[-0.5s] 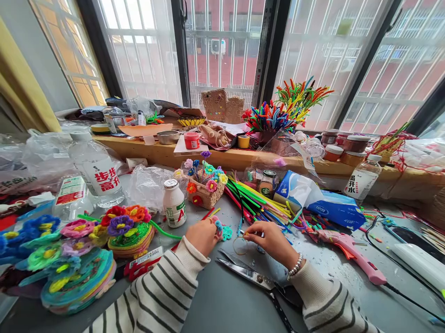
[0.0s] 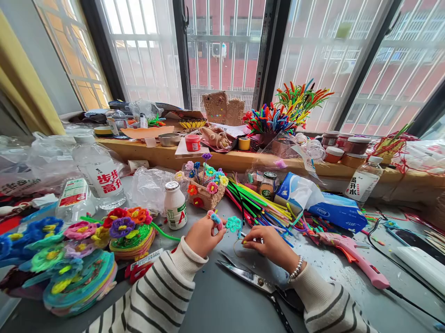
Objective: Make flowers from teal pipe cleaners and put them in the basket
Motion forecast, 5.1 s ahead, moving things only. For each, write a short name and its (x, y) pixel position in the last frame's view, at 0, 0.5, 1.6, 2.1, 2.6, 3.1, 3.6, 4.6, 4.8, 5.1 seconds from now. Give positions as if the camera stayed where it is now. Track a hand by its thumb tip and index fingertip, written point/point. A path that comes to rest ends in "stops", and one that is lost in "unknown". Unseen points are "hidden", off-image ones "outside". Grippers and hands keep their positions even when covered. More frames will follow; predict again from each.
teal pipe cleaner flower: (234, 224) (238, 221) (239, 236) (249, 225) (239, 234) (237, 233) (239, 234) (240, 234) (247, 223) (238, 227)
long yellow pipe cleaner: (213, 212) hidden (187, 244) (208, 257) (214, 216) stops
left hand: (225, 229)/(224, 230) (232, 228)/(232, 225) (235, 222)/(233, 233) (225, 217)/(221, 227) (241, 233)/(239, 232) (239, 235)/(236, 233) (243, 235)/(239, 234) (241, 235)/(239, 231) (237, 228)/(241, 222) (239, 231)/(239, 228)
right hand: (244, 244)/(244, 245) (245, 235)/(242, 240) (244, 230)/(248, 243) (254, 219)/(258, 233) (244, 228)/(243, 238) (241, 235)/(240, 237) (242, 234)/(239, 226) (245, 232)/(239, 228) (251, 221)/(249, 219) (244, 228)/(243, 228)

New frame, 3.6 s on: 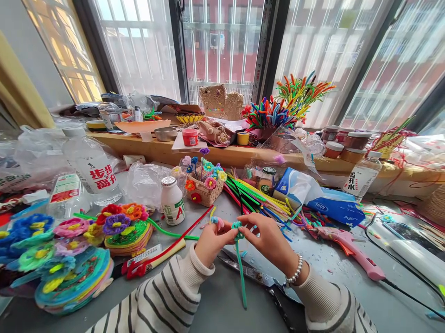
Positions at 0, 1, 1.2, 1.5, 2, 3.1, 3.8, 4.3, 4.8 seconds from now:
teal pipe cleaner flower: (237, 229) (238, 230) (246, 218) (237, 223) (237, 227) (235, 225) (234, 227) (234, 230) (234, 224)
left hand: (241, 231)/(237, 229) (240, 230)/(237, 226) (235, 224)/(239, 218) (238, 227)/(237, 223) (238, 228)/(235, 228) (237, 229)/(233, 225) (239, 232)/(234, 226) (236, 232)/(227, 225) (236, 228)/(229, 225)
right hand: (241, 229)/(237, 222) (244, 228)/(237, 224) (250, 216)/(247, 215) (242, 224)/(241, 224) (243, 228)/(240, 231) (242, 227)/(237, 230) (240, 231)/(234, 229) (239, 233)/(241, 241) (238, 228)/(236, 218)

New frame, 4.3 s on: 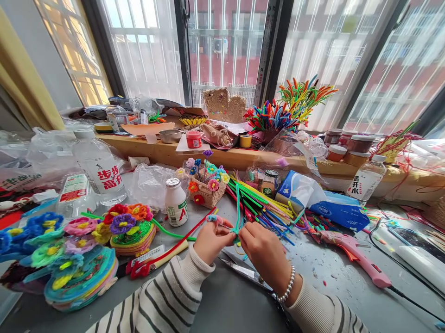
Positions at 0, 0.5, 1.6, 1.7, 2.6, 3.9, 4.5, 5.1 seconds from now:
teal pipe cleaner flower: (236, 232) (236, 226) (236, 227) (237, 225) (241, 227) (241, 224) (241, 226) (239, 222)
left hand: (239, 234)/(230, 227) (238, 230)/(232, 227) (236, 225)/(237, 220) (236, 225)/(238, 219) (241, 232)/(243, 227) (245, 234)/(246, 233) (245, 235)/(245, 237) (243, 231)/(244, 230)
right hand: (242, 235)/(243, 243) (241, 230)/(239, 220) (245, 229)/(242, 233) (244, 228)/(242, 235) (247, 233)/(246, 232) (247, 228)/(244, 229) (246, 227)/(244, 230) (247, 226)/(241, 223)

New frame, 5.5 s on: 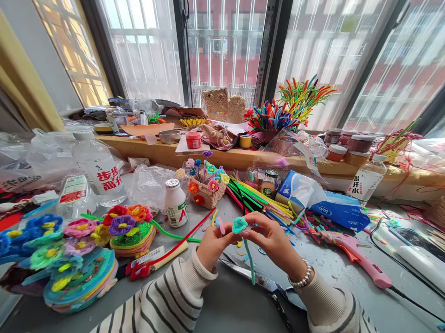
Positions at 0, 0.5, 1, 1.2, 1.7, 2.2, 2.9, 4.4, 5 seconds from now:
teal pipe cleaner flower: (239, 226) (240, 223) (240, 229) (239, 235) (242, 240) (242, 252) (232, 262) (234, 241) (238, 232)
left hand: (243, 233)/(243, 231) (236, 223)/(237, 218) (240, 231)/(237, 226) (243, 238)/(243, 232) (244, 242)/(246, 239) (246, 255)/(253, 250) (236, 258)/(238, 260) (233, 248)/(241, 240) (239, 241)/(240, 244)
right hand: (244, 233)/(238, 226) (247, 227)/(242, 222) (246, 233)/(244, 233) (246, 237)/(244, 239) (252, 242)/(251, 247) (254, 252)/(254, 258) (258, 254)/(258, 259) (251, 241)/(253, 245) (244, 259)/(249, 257)

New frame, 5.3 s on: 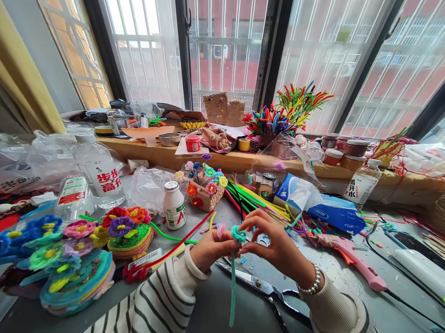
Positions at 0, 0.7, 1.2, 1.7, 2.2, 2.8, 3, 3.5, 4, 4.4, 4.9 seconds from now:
teal pipe cleaner flower: (238, 235) (238, 231) (239, 230) (234, 221) (216, 205) (236, 220) (239, 223) (242, 230) (242, 232) (244, 230) (243, 227)
small yellow pipe cleaner piece: (237, 245) (237, 245) (237, 245) (237, 245) (236, 246) (247, 222) (249, 219) (244, 226) (244, 230) (244, 231) hidden
left hand: (238, 244)/(238, 250) (241, 244)/(240, 250) (243, 241)/(240, 253) (235, 230)/(236, 232) (218, 211)/(218, 218) (235, 227)/(237, 230) (239, 232)/(242, 236) (241, 237)/(245, 247) (241, 239)/(246, 245) (241, 238)/(243, 252) (240, 235)/(242, 244)
right hand: (243, 249)/(241, 233) (242, 236)/(244, 239) (241, 236)/(244, 239) (243, 232)/(242, 222) (242, 248)/(240, 243) (251, 221)/(248, 224) (253, 219)/(250, 222) (248, 227)/(247, 231) (250, 231)/(248, 233) (255, 221)/(250, 225) (254, 222)/(252, 226)

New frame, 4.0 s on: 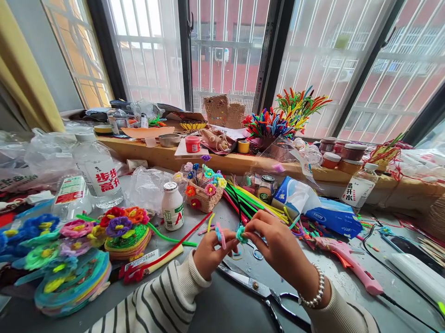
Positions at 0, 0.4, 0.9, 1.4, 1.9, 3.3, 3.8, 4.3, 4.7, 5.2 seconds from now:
teal pipe cleaner flower: (241, 234) (243, 232) (242, 229) (221, 218) (236, 232) (246, 244) (238, 232) (236, 232) (236, 231) (231, 224)
small yellow pipe cleaner piece: (243, 232) (243, 233) hidden hidden hidden hidden hidden (227, 250) stops
left hand: (239, 241)/(245, 247) (240, 240)/(242, 254) (239, 238)/(241, 246) (224, 222)/(226, 227) (229, 241)/(233, 252) (236, 252)/(241, 263) (230, 242)/(232, 254) (228, 240)/(232, 249) (228, 240)/(232, 248) (225, 232)/(227, 239)
right hand: (249, 234)/(247, 236) (254, 224)/(249, 228) (252, 225)/(251, 228) (243, 237)/(243, 243) (247, 244)/(249, 250) (255, 295)/(255, 284) (269, 273)/(273, 273) (359, 274)/(366, 271) (361, 277)/(367, 278) (359, 273)/(360, 264)

